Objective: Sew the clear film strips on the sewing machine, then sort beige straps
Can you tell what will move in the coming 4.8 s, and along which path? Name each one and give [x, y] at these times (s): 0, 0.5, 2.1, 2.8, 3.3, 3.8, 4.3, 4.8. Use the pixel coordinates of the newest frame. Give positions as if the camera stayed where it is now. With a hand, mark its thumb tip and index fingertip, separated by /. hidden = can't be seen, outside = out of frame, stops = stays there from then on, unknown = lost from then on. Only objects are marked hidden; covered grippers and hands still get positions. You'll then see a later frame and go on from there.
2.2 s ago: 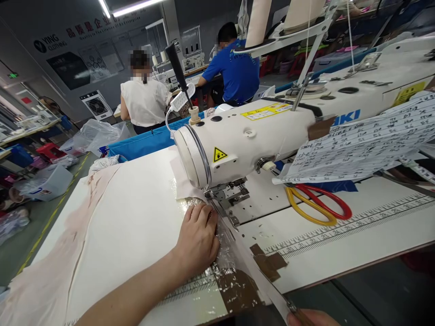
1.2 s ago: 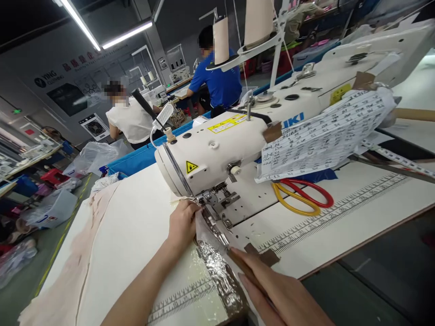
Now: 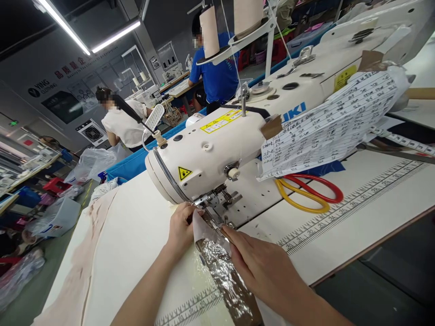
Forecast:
wooden-handled awl: hidden hidden hidden hidden [259, 272] [241, 258] [229, 247] [224, 244]
translucent film strip: [209, 237] [212, 239] [240, 258] [245, 263] [245, 278] [237, 283] [230, 281] [226, 276]
left hand: [200, 212]/[200, 218] [197, 211]/[198, 213] [203, 235]/[211, 218] [203, 233]/[209, 216] [199, 226]/[211, 218] [198, 228]/[210, 219] [199, 230]/[210, 222] [201, 228]/[206, 215]

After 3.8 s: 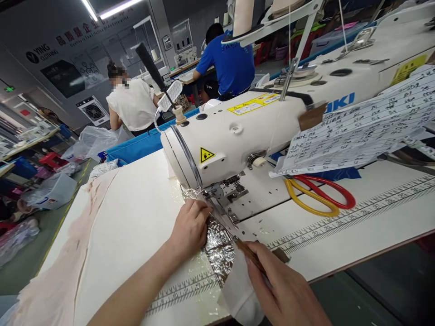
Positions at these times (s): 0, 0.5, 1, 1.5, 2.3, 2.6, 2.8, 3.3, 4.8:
wooden-handled awl: [245, 249] [234, 238] [229, 234] [231, 248] hidden hidden hidden hidden [237, 231]
translucent film strip: [238, 272] [232, 269] [226, 264] [217, 259] [217, 242] [216, 239] [217, 239] [217, 239] [222, 244]
left hand: [201, 215]/[215, 209] [203, 218]/[216, 211] [204, 217]/[211, 205] [206, 213]/[209, 204] [199, 200]/[206, 204] [199, 200]/[206, 204] [199, 200]/[206, 204] [199, 200]/[207, 203] [198, 206]/[209, 206]
right hand: [251, 258]/[238, 248] [244, 248]/[232, 238] [240, 240]/[228, 232] [232, 252]/[222, 241] [240, 232]/[227, 217] [242, 232]/[228, 217] [242, 232]/[229, 217] [239, 230]/[227, 216] [251, 243]/[237, 228]

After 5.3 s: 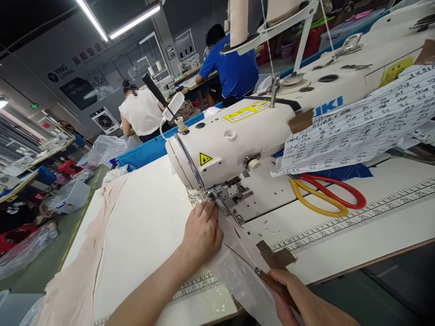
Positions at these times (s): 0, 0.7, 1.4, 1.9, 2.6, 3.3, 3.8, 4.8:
wooden-handled awl: [249, 244] [260, 264] [249, 256] [239, 245] [242, 250] [281, 251] [281, 251] [278, 247]
translucent film strip: [238, 267] [242, 267] [241, 264] [236, 262] [231, 256] [236, 241] [232, 235] [224, 224]
left hand: [217, 223]/[220, 208] [218, 229]/[220, 208] [223, 238]/[226, 214] [220, 233]/[223, 212] [219, 228]/[222, 212] [226, 236]/[225, 215] [226, 239]/[225, 217] [225, 234]/[222, 212]

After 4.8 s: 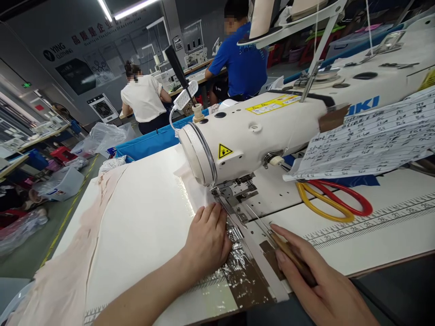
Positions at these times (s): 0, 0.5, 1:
translucent film strip: [228, 222] [194, 189] [190, 184]
left hand: [228, 231]/[226, 210] [220, 222]/[221, 208] [218, 220]/[220, 206]
right hand: [279, 255]/[270, 230] [237, 242]/[227, 234] [237, 237]/[229, 230]

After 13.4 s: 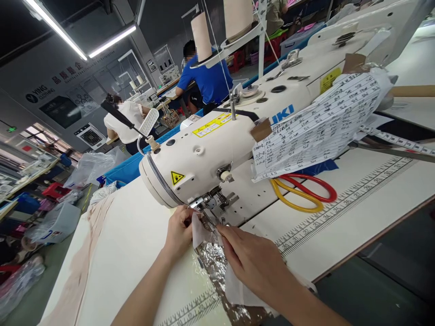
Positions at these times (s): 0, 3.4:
translucent film strip: [215, 254] [238, 288]
left hand: [199, 215]/[198, 219] [195, 231]/[207, 218]
right hand: [227, 236]/[217, 229] [254, 277]/[238, 263]

